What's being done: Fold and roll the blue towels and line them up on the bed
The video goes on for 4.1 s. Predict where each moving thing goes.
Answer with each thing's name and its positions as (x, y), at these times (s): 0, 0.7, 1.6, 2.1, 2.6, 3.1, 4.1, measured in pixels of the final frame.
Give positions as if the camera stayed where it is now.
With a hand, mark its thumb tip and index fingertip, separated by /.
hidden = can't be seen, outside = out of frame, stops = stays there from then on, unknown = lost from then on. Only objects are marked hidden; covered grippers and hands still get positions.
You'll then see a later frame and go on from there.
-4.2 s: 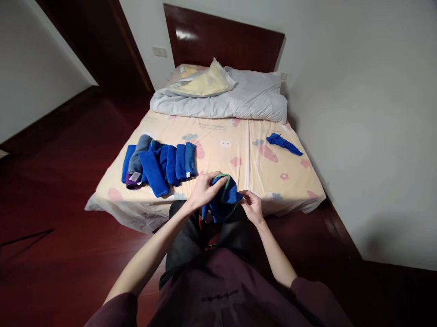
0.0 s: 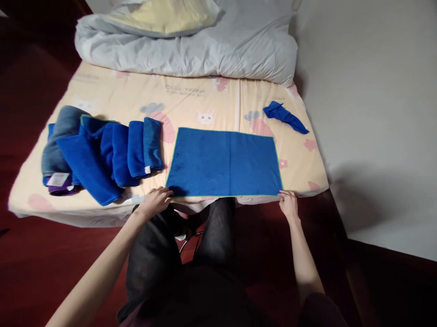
left hand: (170, 198)/(172, 197) (195, 180)/(198, 168) (195, 178)/(198, 169) (184, 172)/(185, 165) (185, 172)/(182, 161) stops
right hand: (281, 197)/(276, 195) (219, 175)/(215, 169) (271, 174)/(269, 167) (271, 174)/(268, 167) (271, 174)/(269, 167) (232, 164)/(228, 156) (264, 144)/(263, 137)

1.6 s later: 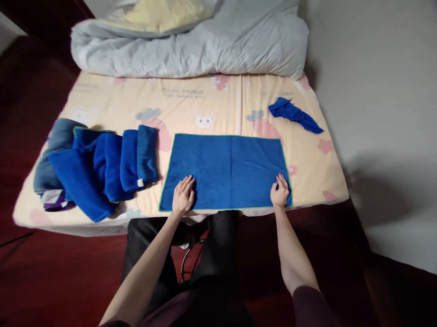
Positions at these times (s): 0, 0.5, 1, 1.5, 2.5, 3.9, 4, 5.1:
left hand: (192, 190)/(196, 178) (181, 182)/(182, 175) (182, 182)/(179, 171) (182, 182)/(179, 170) (181, 183)/(179, 170) (189, 144)/(181, 136) (188, 142)/(181, 135) (187, 183)/(187, 171)
right hand: (278, 183)/(276, 175) (278, 182)/(275, 175) (278, 182)/(276, 175) (233, 172)/(229, 163) (270, 148)/(269, 140) (270, 148)/(270, 139) (270, 148)/(270, 139) (231, 212)/(232, 210)

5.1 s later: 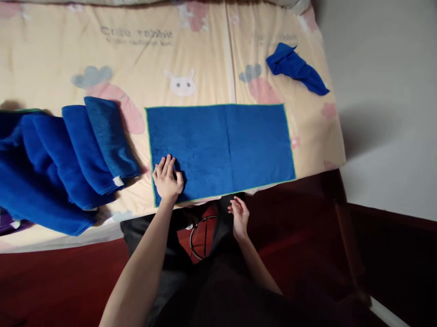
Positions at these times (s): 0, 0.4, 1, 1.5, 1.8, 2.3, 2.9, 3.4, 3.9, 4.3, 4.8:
blue towel with green trim: (224, 151) (229, 155) (228, 149) (228, 148) (232, 148) (237, 161) (275, 236) hidden hidden (220, 221) (190, 128)
left hand: (180, 172)/(177, 157) (177, 161)/(180, 155) (225, 118)/(226, 115) (229, 109)/(227, 105) (228, 97)/(230, 95) (228, 61)/(225, 63) unknown
right hand: (237, 198)/(237, 195) (236, 200)/(235, 195) (236, 193)/(233, 195) (235, 195)/(234, 195) (238, 198)/(235, 200) (258, 214)/(255, 221) (380, 254)/(370, 222) unknown

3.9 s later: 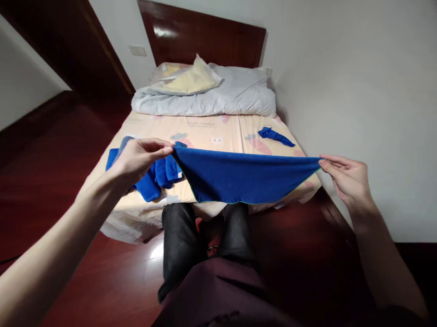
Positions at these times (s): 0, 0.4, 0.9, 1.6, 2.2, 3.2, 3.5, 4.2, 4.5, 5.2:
blue towel with green trim: (240, 176) (237, 167) (229, 139) (223, 170) (223, 173) (222, 176) (222, 176) (222, 176) (221, 175) (221, 170)
left hand: (174, 150)/(172, 148) (197, 141)/(190, 141) (189, 136)/(186, 135) (194, 189)/(191, 187) (199, 188)/(195, 188) (198, 159)/(197, 159) (197, 157)/(197, 158) (197, 159)/(197, 158) (197, 155)/(193, 155) (219, 172)/(217, 165)
right hand: (318, 161)/(321, 156) (280, 144)/(284, 143) (268, 143)/(272, 141) (253, 182)/(257, 184) (254, 184)/(258, 185) (242, 158)/(244, 158) (243, 157)/(246, 158) (243, 157)/(244, 156) (245, 154)/(245, 155) (223, 168)/(223, 161)

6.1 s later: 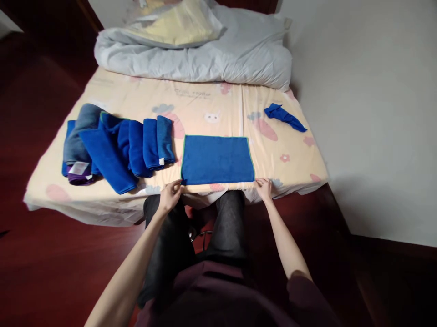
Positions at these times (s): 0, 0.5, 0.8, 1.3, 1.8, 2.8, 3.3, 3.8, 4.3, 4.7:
left hand: (182, 187)/(182, 180) (178, 191)/(180, 184) (178, 189)/(180, 186) (180, 181)/(178, 182) (179, 173)/(176, 174) (180, 181)/(180, 184) (178, 181)/(177, 183) (179, 181)/(175, 182) (181, 185)/(179, 179) (190, 189)/(194, 176)
right hand: (255, 181)/(255, 180) (252, 182)/(256, 185) (255, 182)/(256, 180) (251, 179)/(252, 179) (250, 172)/(252, 172) (252, 174)/(252, 175) (252, 171)/(254, 174) (252, 170)/(253, 173) (252, 176)/(253, 169) (244, 183)/(240, 176)

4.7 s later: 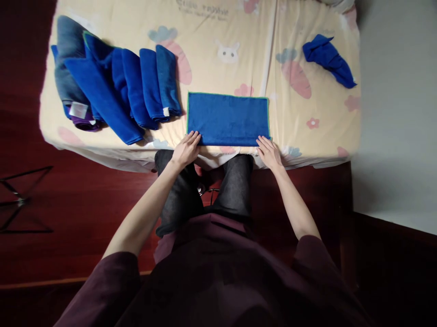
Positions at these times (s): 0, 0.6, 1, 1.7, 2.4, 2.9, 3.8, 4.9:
blue towel with green trim: (229, 120) (228, 120) (229, 124) (229, 126) (228, 126) (229, 126) (229, 124) (228, 130)
left hand: (199, 149)/(203, 135) (193, 142)/(201, 135) (187, 145)/(194, 138) (187, 137)/(185, 139) (187, 136)/(184, 138) (186, 136)/(184, 131) (197, 143)/(206, 133) (187, 138)/(185, 136)
right hand: (258, 149)/(254, 140) (264, 142)/(256, 136) (267, 144)/(264, 140) (269, 136)/(274, 143) unknown

